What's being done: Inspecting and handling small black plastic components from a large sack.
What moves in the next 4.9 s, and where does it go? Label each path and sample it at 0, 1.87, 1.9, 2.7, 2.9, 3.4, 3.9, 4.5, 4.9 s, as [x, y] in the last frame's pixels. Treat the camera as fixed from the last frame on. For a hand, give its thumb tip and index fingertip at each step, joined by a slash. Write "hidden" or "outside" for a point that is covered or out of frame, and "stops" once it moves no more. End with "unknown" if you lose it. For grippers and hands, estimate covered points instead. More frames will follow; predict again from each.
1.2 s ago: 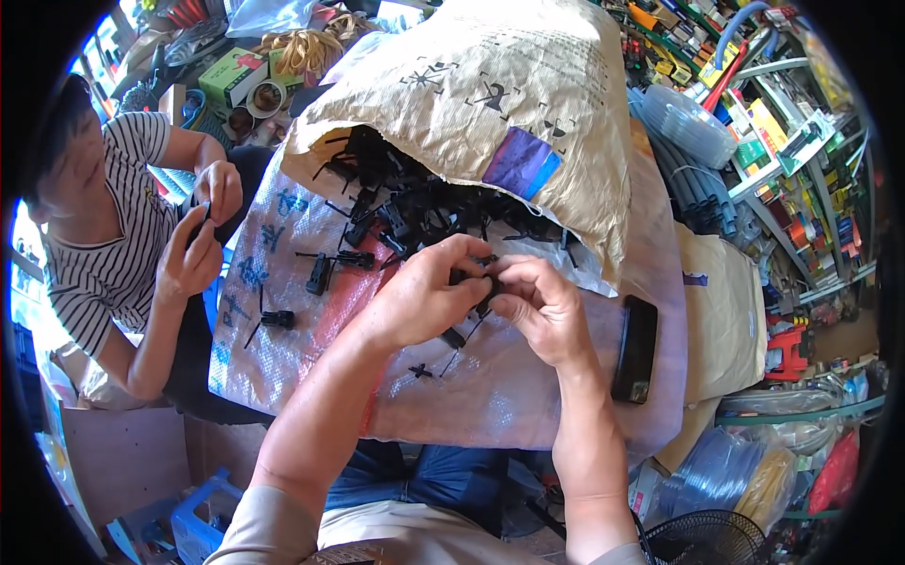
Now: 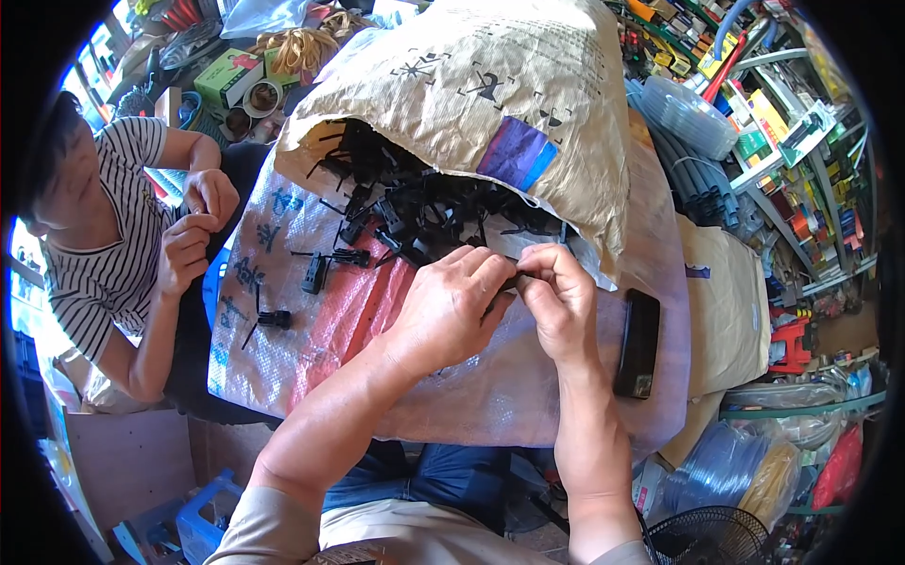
black plastic component: [509, 280] [492, 286] [493, 285] [489, 292] [481, 291] [411, 245] [453, 263] [453, 278] [453, 288]
black plastic component: hidden hidden hidden hidden hidden [465, 296] [521, 257] [489, 266] [494, 270]
left hand: [507, 292]/[506, 277] [497, 306]/[506, 271] [499, 308]/[507, 272] [492, 315]/[497, 283] [487, 308]/[492, 279] [403, 208]/[417, 200] [501, 280]/[492, 244] [500, 275]/[497, 259] [503, 279]/[504, 263]
right hand: [522, 277]/[522, 265] [513, 298]/[510, 293] [514, 299]/[511, 293] [507, 310]/[503, 302] [499, 308]/[498, 301] [470, 318]/[468, 280] [546, 263]/[545, 244] [518, 272]/[514, 261] [523, 277]/[521, 266]

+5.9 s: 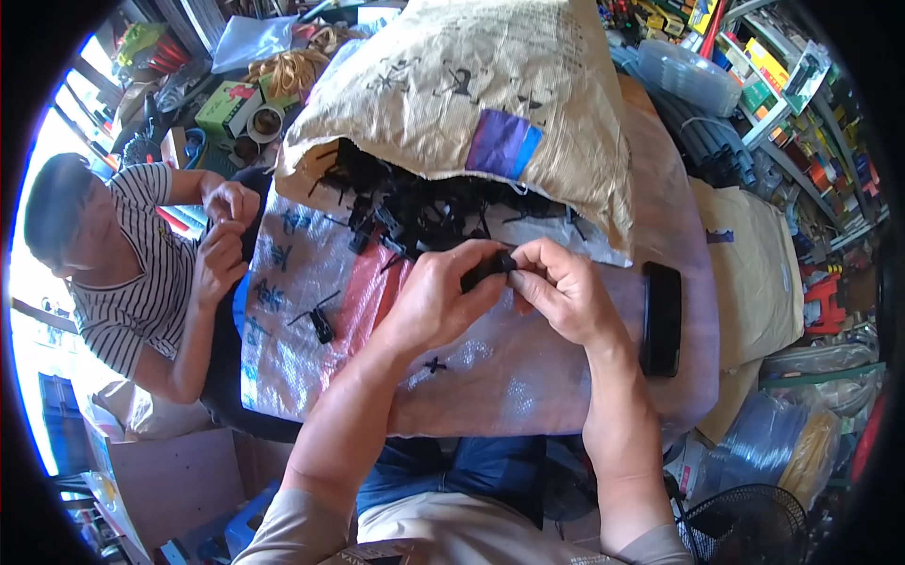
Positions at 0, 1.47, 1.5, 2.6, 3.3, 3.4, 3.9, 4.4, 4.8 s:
black plastic component: hidden [493, 252] [488, 250] [507, 252] [512, 255] [512, 257] [512, 258] [505, 279] [411, 243]
left hand: [496, 283]/[497, 253] [294, 409]/[313, 409] [291, 406]/[309, 408] [497, 266]/[499, 251] [508, 266]/[499, 261] [508, 268]/[501, 264] [495, 251]/[511, 246] [506, 298]/[506, 275] [409, 202]/[418, 209]
right hand: [515, 274]/[512, 271] [501, 260]/[495, 243] [505, 255]/[499, 238] [516, 256]/[515, 239] [527, 264]/[520, 253] [527, 265]/[521, 253] [526, 265]/[521, 256] [520, 289]/[517, 287] [526, 258]/[529, 230]

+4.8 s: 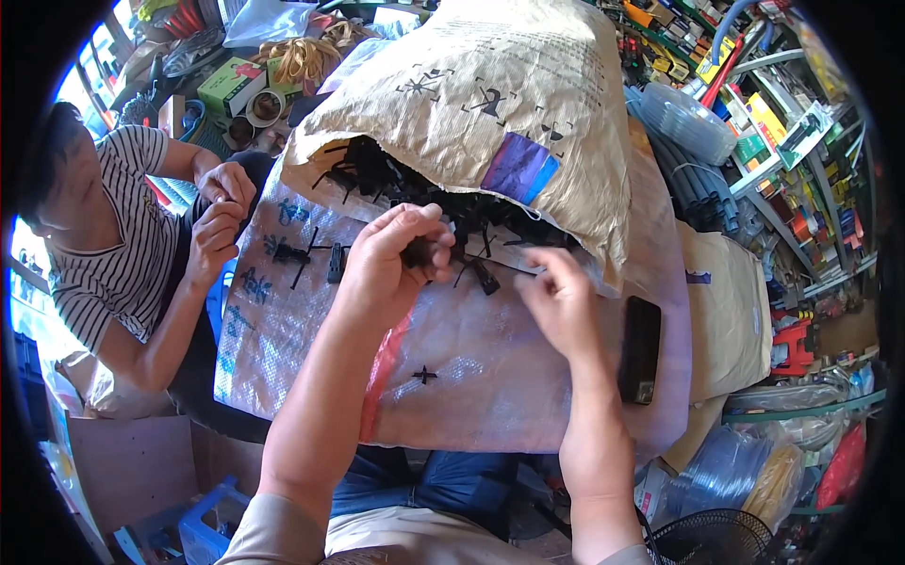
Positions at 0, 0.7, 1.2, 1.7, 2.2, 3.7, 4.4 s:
black plastic component: [484, 275] [512, 274] [515, 278] [531, 289] [524, 307] hidden hidden
left hand: [423, 211]/[430, 219] [517, 298]/[499, 274] [508, 288]/[507, 285] [528, 294]/[529, 292] [531, 322]/[537, 298] [430, 228]/[438, 231] [455, 238]/[469, 247]
right hand: [522, 281]/[528, 254] [540, 278]/[530, 267] [526, 285]/[520, 273] [538, 298]/[534, 295] [536, 312]/[535, 316] [477, 257]/[481, 223] [490, 316]/[498, 296]

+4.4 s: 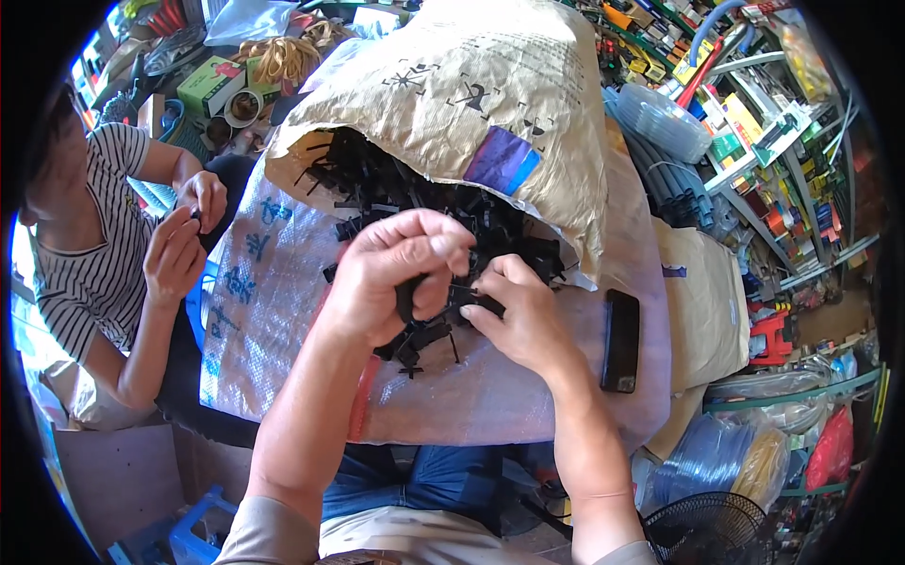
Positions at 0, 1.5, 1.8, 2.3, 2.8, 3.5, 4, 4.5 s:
black plastic component: [478, 301] [512, 292] [504, 302] [494, 269] [505, 290] [444, 236] [436, 286] hidden
left hand: [442, 230]/[455, 239] [500, 309]/[514, 270] [504, 319]/[507, 283] [488, 263]/[501, 267] [512, 303]/[507, 282] [414, 210]/[430, 227] [445, 243]/[453, 235] [507, 322]/[507, 257]
right hand: [473, 310]/[480, 290] [518, 305]/[521, 304] [518, 317]/[518, 315] [518, 307]/[522, 289] [528, 287]/[527, 280] [524, 289]/[526, 276] [547, 271]/[546, 256] [551, 263]/[551, 282]

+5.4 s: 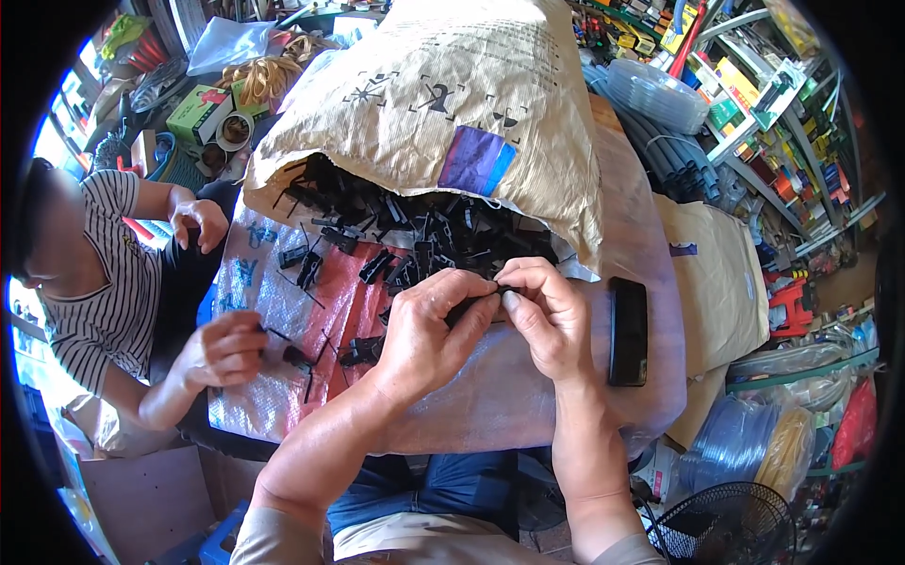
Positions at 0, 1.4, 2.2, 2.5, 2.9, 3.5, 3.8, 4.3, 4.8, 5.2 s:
black plastic component: [498, 292] [493, 298] [414, 278] [402, 287] hidden hidden hidden hidden hidden hidden
black plastic component: hidden hidden hidden [509, 296] [527, 273] [492, 294] [496, 294] [496, 297] [494, 303] [487, 315]
left hand: [488, 302]/[485, 291] [489, 318]/[488, 288] [407, 238]/[445, 235] [390, 229]/[410, 232] [496, 307]/[487, 275] [491, 304]/[491, 287] [489, 306]/[488, 296] [491, 311]/[491, 302] [488, 322]/[493, 280] [484, 338]/[492, 295]
right hand: [511, 300]/[505, 286] [508, 309]/[505, 302] [484, 302]/[498, 276] [509, 303]/[499, 274] [545, 279]/[543, 247] [509, 294]/[505, 279] [510, 301]/[503, 288] [519, 304]/[508, 290] [508, 315]/[505, 310] [503, 330]/[498, 320]

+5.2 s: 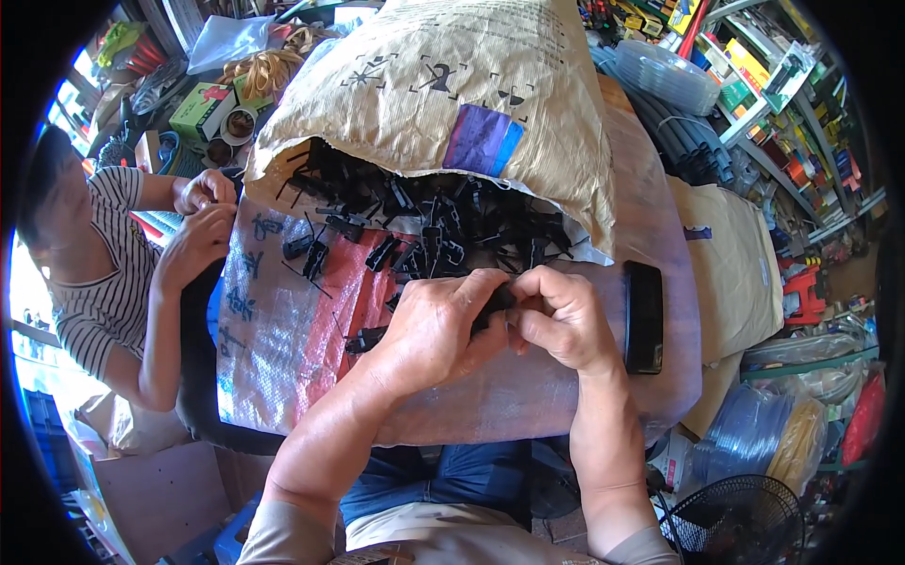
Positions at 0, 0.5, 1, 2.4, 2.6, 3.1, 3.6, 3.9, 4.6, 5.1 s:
black plastic component: [498, 299] [380, 246] [381, 251] hidden hidden hidden hidden hidden hidden hidden
black plastic component: hidden hidden [475, 279] [504, 285] [482, 316] [474, 306] [469, 350] [483, 362] [497, 372] [487, 369]
left hand: [495, 324]/[503, 279] [362, 205]/[401, 181] [371, 205]/[382, 190] [314, 476]/[334, 463] [442, 364]/[411, 307] [479, 328]/[474, 308] [463, 366]/[456, 367] [477, 384]/[472, 365] [495, 394]/[490, 362] [494, 384]/[484, 356]
right hand: [514, 315]/[509, 304] [557, 256]/[554, 247] [491, 285]/[496, 284] [540, 273]/[533, 270] [515, 297]/[513, 298] [493, 309]/[491, 298] [485, 356]/[483, 345] [498, 363]/[495, 341] [511, 383]/[506, 378] [504, 379]/[501, 374]

